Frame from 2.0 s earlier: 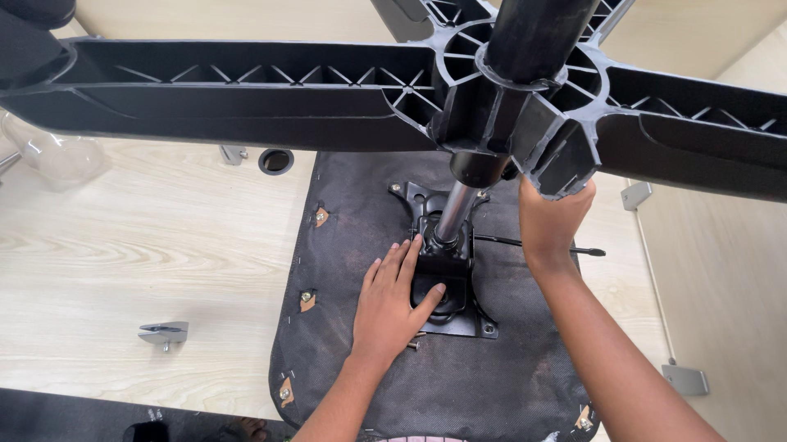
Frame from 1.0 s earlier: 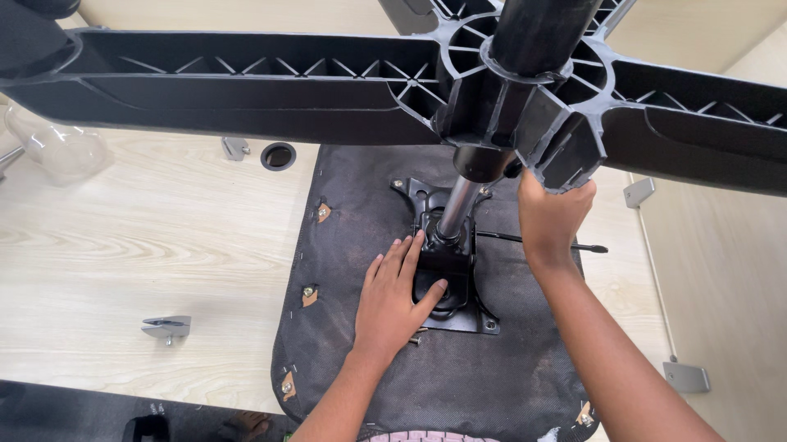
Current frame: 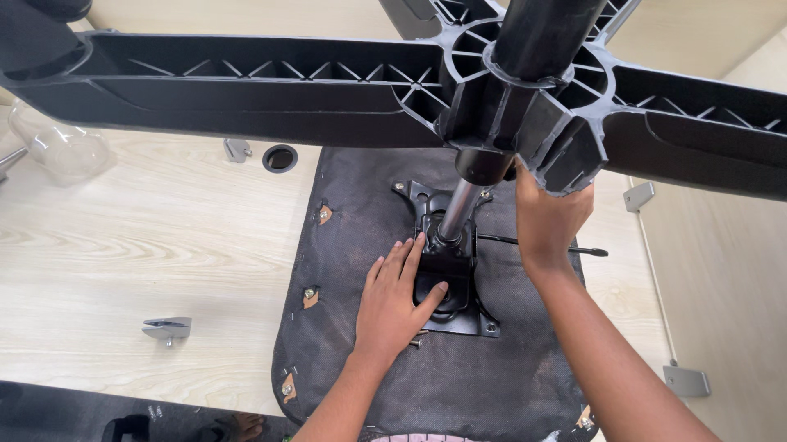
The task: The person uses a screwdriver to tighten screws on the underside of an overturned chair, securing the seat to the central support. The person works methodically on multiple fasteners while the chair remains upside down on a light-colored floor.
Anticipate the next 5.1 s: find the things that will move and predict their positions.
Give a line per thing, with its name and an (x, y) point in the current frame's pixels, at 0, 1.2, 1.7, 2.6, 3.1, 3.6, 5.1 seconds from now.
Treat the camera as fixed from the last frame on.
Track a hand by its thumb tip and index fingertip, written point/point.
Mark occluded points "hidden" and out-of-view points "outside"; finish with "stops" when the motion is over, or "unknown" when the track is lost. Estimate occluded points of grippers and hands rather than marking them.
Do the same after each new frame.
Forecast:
black-handled screwdriver: (512, 173) (514, 170) (514, 170) (515, 169) (513, 171) (515, 172) (527, 179)
right hand: (524, 158)/(529, 156) (530, 167)/(525, 175) (533, 169)/(527, 173) (534, 159)/(541, 155) (528, 160)/(537, 154) (528, 160)/(533, 160) (510, 174)/(519, 179)

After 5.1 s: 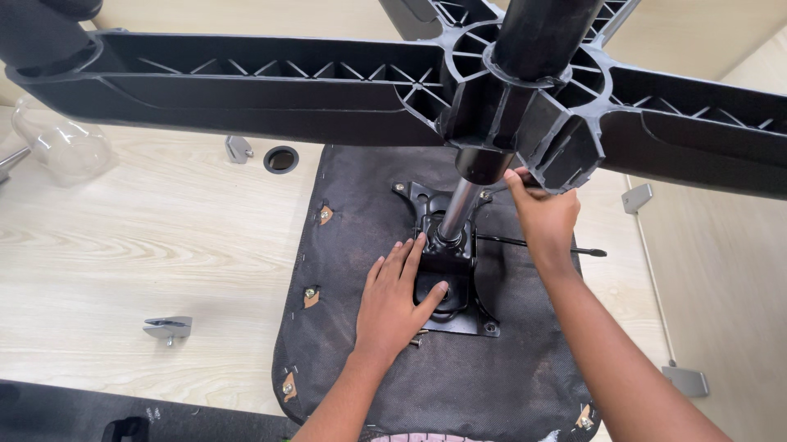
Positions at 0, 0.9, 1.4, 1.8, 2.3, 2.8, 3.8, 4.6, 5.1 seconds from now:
black-handled screwdriver: (525, 179) (536, 196) (538, 196) (539, 191) (547, 190) (558, 190) (589, 213) (562, 230) (523, 248)
metal screw: (486, 195) (486, 197) (483, 197) (482, 197) (483, 196) (482, 201) (485, 212) (457, 271) (438, 300)
left hand: (445, 284)/(418, 235) (446, 285)/(418, 235) (445, 285)/(417, 236) (444, 285)/(416, 236) (445, 285)/(418, 236) (445, 285)/(418, 236) (440, 288)/(409, 233) (447, 299)/(427, 267) (445, 299)/(432, 288)
right hand: (509, 175)/(517, 179) (501, 197)/(503, 192) (503, 195)/(503, 191) (503, 192)/(501, 190) (510, 189)/(506, 188) (517, 190)/(516, 191) (548, 205)/(535, 207) (519, 238)/(506, 247) (488, 255)/(479, 264)

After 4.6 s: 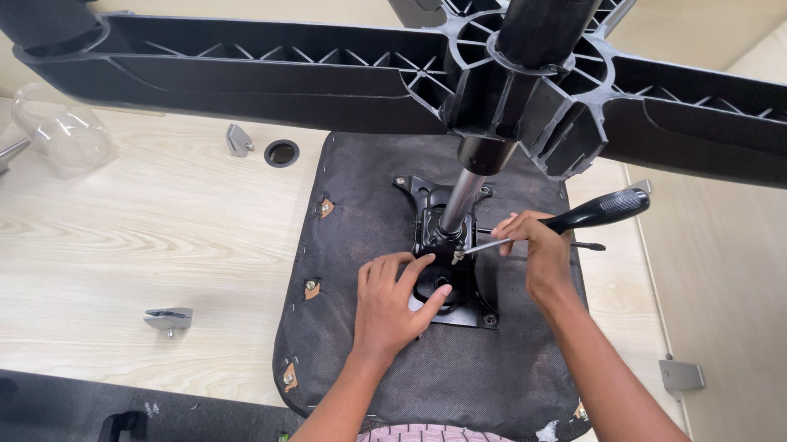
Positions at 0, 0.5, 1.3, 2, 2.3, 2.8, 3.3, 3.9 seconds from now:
black-handled screwdriver: (561, 222) (522, 240) (527, 246) (488, 274) (447, 252) (401, 227) (393, 211) (394, 212)
metal screw: (457, 257) (438, 286) (408, 332) stops
left hand: (447, 289)/(428, 258) (445, 290)/(432, 279) (448, 357)/(435, 299) (436, 319)/(419, 275) (421, 279)/(409, 239) (383, 220)/(388, 199) (400, 209)/(391, 165) (405, 221)/(396, 188)
right hand: (519, 230)/(506, 239) (488, 247)/(479, 256) (492, 250)/(481, 259) (458, 256)/(457, 259) (418, 251)/(425, 256) (376, 237)/(381, 209) (398, 216)/(388, 186) (408, 216)/(398, 187)

